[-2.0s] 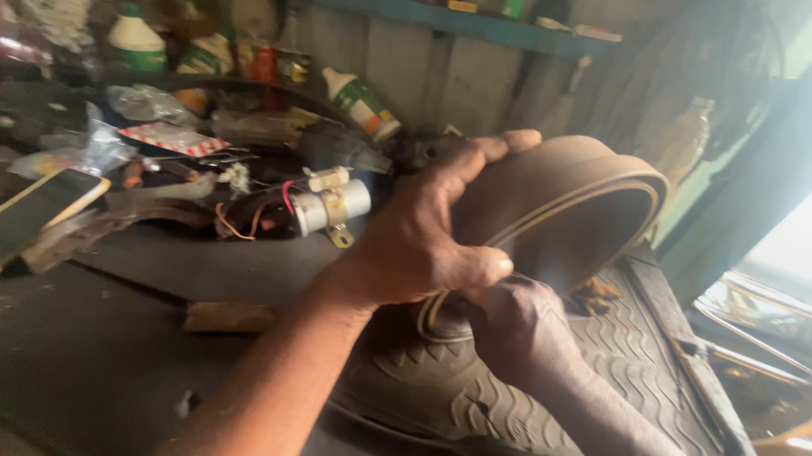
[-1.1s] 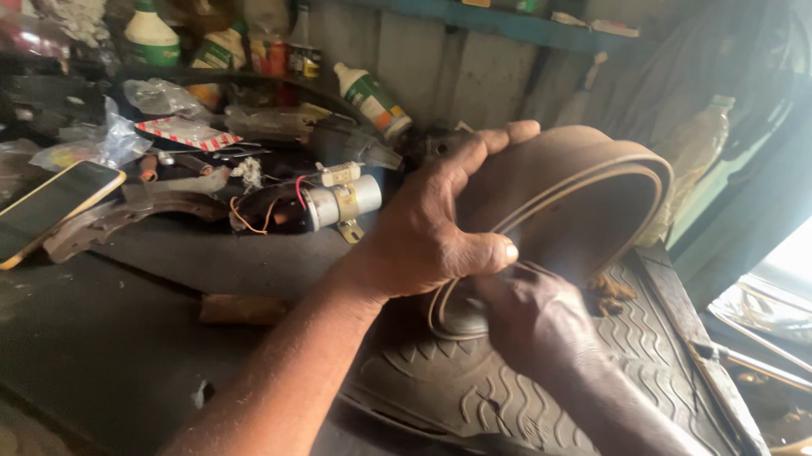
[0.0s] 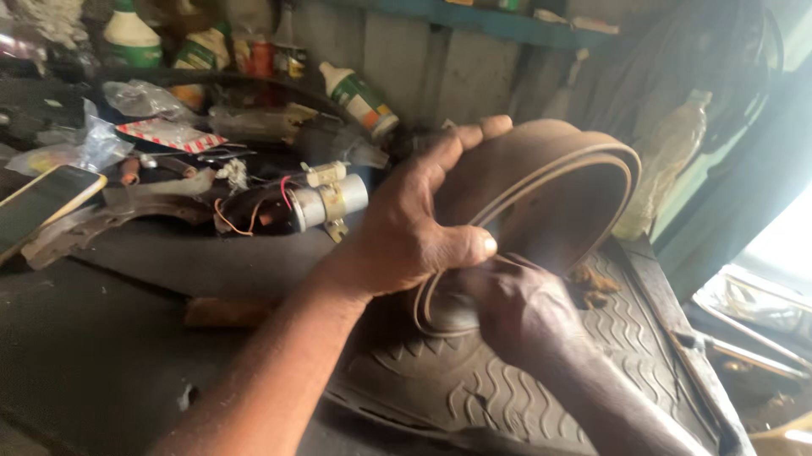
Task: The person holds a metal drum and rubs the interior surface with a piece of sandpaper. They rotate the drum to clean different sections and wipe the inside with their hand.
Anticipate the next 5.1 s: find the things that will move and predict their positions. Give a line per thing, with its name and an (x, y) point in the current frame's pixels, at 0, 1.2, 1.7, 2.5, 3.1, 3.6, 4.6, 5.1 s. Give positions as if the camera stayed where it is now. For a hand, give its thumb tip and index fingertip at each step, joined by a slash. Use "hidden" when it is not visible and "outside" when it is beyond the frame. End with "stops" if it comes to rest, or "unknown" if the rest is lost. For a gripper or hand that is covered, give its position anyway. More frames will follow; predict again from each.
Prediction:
metal brake drum: (527, 219) (530, 221) (522, 222) (523, 221) (515, 219) (520, 222) (538, 202) (538, 219)
left hand: (483, 250)/(506, 125) (486, 247)/(507, 127) (483, 242)/(500, 123) (484, 246)/(500, 125) (477, 237)/(492, 117) (481, 242)/(496, 126) (528, 236)/(518, 126) (483, 239)/(512, 143)
right hand: (492, 300)/(469, 291) (499, 297)/(470, 287) (508, 271)/(505, 262) (489, 308)/(466, 306) (522, 297)/(495, 292) (501, 303)/(488, 299) (470, 290)/(470, 285) (539, 285)/(508, 264)

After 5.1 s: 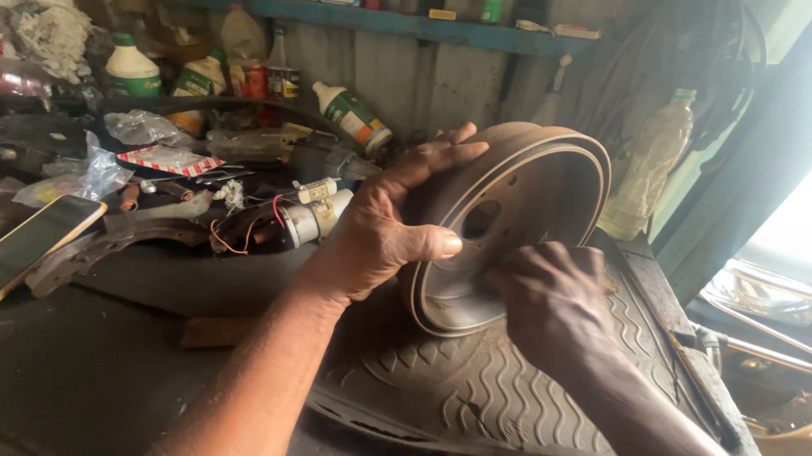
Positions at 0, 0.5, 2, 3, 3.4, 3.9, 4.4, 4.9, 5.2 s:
metal brake drum: (505, 228) (525, 224) (493, 226) (499, 225) (499, 230) (508, 232) (509, 227) (494, 231) (507, 224)
dirty brown rag: (568, 287) (568, 287) (568, 287) (568, 287) (568, 287) (577, 271) (557, 329) (544, 249) (558, 324)
left hand: (451, 249)/(477, 155) (471, 265)/(501, 173) (456, 256)/(476, 161) (452, 261)/(484, 162) (452, 258)/(480, 159) (460, 265)/(487, 169) (457, 263)/(489, 173) (451, 263)/(479, 169) (462, 274)/(493, 183)
right hand: (524, 291)/(492, 273) (479, 291)/(466, 286) (501, 299)/(486, 296) (466, 298)/(471, 305) (548, 347)/(534, 342) (589, 261)/(580, 256) (468, 252)/(453, 241) (540, 259)/(536, 234) (446, 319)/(442, 307)

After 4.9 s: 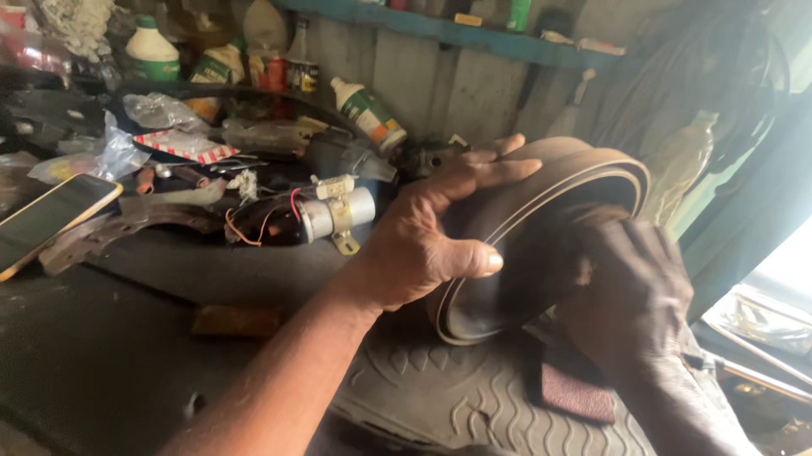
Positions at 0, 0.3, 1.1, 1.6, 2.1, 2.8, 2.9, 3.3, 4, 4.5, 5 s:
metal brake drum: (535, 238) (550, 233) (535, 233) (532, 234) (554, 236) (530, 235) (536, 238) (532, 238) stops
reddish piece of sandpaper: (577, 394) (577, 394) (577, 394) (577, 394) (577, 394) (577, 394) (577, 394) (645, 375) (587, 279) (569, 277) hidden
dirty brown rag: (584, 260) (593, 336) (533, 267) (599, 340) (530, 351) (601, 291) (610, 297) (615, 308) stops
left hand: (489, 268)/(524, 176) (499, 280)/(538, 191) (495, 264)/(536, 169) (496, 265)/(529, 168) (508, 265)/(542, 171) (493, 245)/(515, 157) (503, 253)/(525, 160) (501, 249)/(524, 159) (503, 256)/(521, 156) (502, 260)/(523, 154) (501, 266)/(529, 163)
right hand: (568, 269)/(567, 244) (468, 324)/(465, 311) (531, 274)/(544, 275) (484, 322)/(470, 278) (530, 336)/(520, 326) (622, 303)/(658, 280) (616, 318)/(633, 308) (613, 356)/(605, 293) (614, 278)/(601, 246) (586, 271)/(567, 259) (543, 294)/(540, 275)

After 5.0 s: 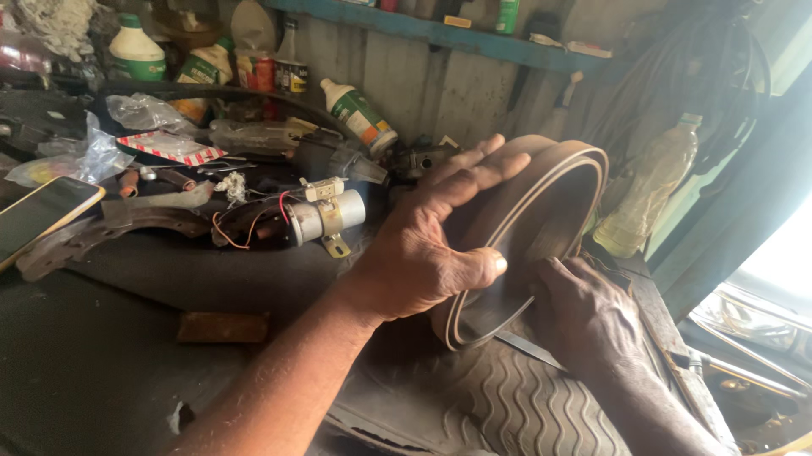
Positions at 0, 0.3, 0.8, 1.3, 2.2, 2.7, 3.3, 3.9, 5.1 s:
metal brake drum: (518, 238) (510, 239) (513, 242) (523, 234) (529, 243) (534, 249) (519, 242) (492, 238) (509, 227)
reddish piece of sandpaper: hidden hidden hidden hidden hidden (642, 298) (669, 297) (557, 303) (496, 307)
left hand: (491, 269)/(519, 164) (488, 264)/(511, 161) (487, 270)/(513, 165) (489, 282)/(524, 177) (456, 268)/(500, 166) (466, 257)/(504, 153) (545, 165)/(518, 126) (488, 160)/(480, 128) (436, 243)/(431, 204)
right hand: (534, 297)/(531, 278) (496, 336)/(482, 325) (525, 325)/(497, 302) (500, 315)/(475, 309) (547, 298)/(546, 277) (586, 294)/(575, 277) (590, 282)/(584, 275) (520, 307)/(502, 290) (483, 315)/(463, 305)

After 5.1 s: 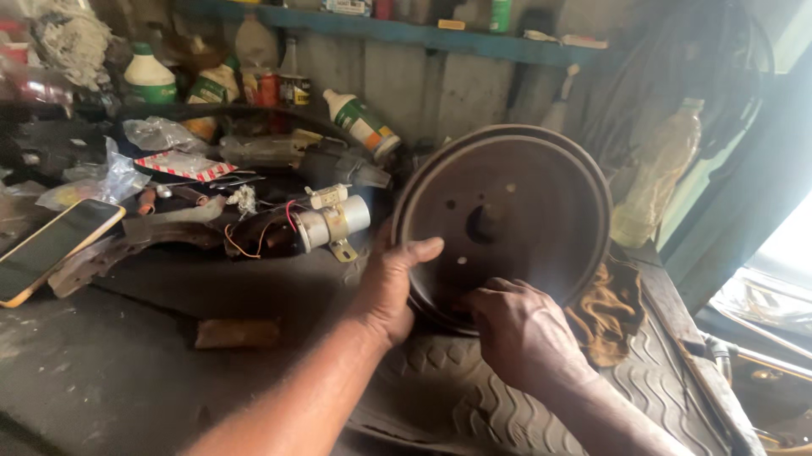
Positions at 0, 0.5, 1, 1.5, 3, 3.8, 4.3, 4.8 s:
metal brake drum: (502, 228) (502, 240) (506, 238) (508, 238) (498, 238) (500, 236) (509, 244) (498, 241)
reddish piece of sandpaper: (467, 301) (461, 306) (454, 311) (448, 317) (438, 313) (490, 318) (524, 321) (476, 321)
left hand: (432, 247)/(428, 210) (434, 244)/(426, 215) (441, 244)/(434, 209) (437, 242)/(432, 207) (433, 239)/(424, 206) (465, 213)/(442, 174) (462, 246)/(446, 170) (453, 242)/(442, 162)
right hand: (483, 315)/(464, 306) (506, 327)/(486, 323) (486, 322)/(461, 308) (467, 344)/(439, 303) (489, 373)/(438, 306) (423, 314)/(433, 280) (563, 360)/(514, 312) (510, 345)/(455, 310)

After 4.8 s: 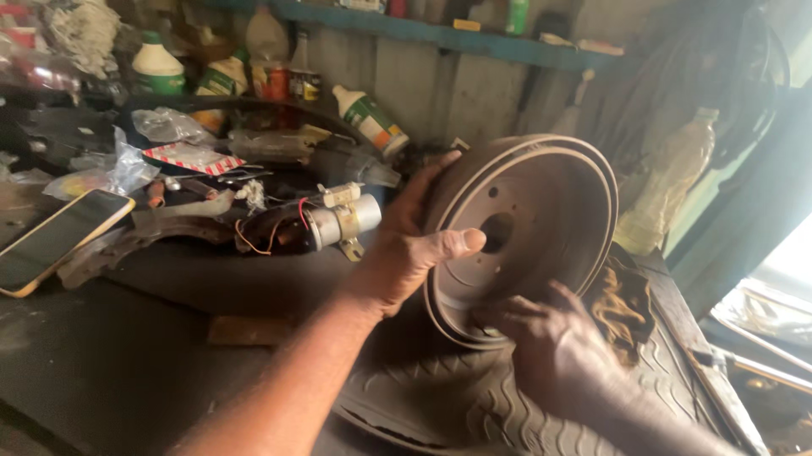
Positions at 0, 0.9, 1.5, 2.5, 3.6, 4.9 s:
reddish piece of sandpaper: (488, 319) (465, 312) (451, 294) (510, 278) (452, 299) (467, 300)
left hand: (475, 240)/(459, 160) (455, 247)/(453, 158) (456, 241)/(454, 157) (454, 248)/(450, 155) stops
right hand: (523, 343)/(467, 308) (498, 350)/(451, 301) (463, 334)/(435, 270) (521, 291)/(525, 250) (463, 306)/(453, 299) (470, 309)/(462, 296)

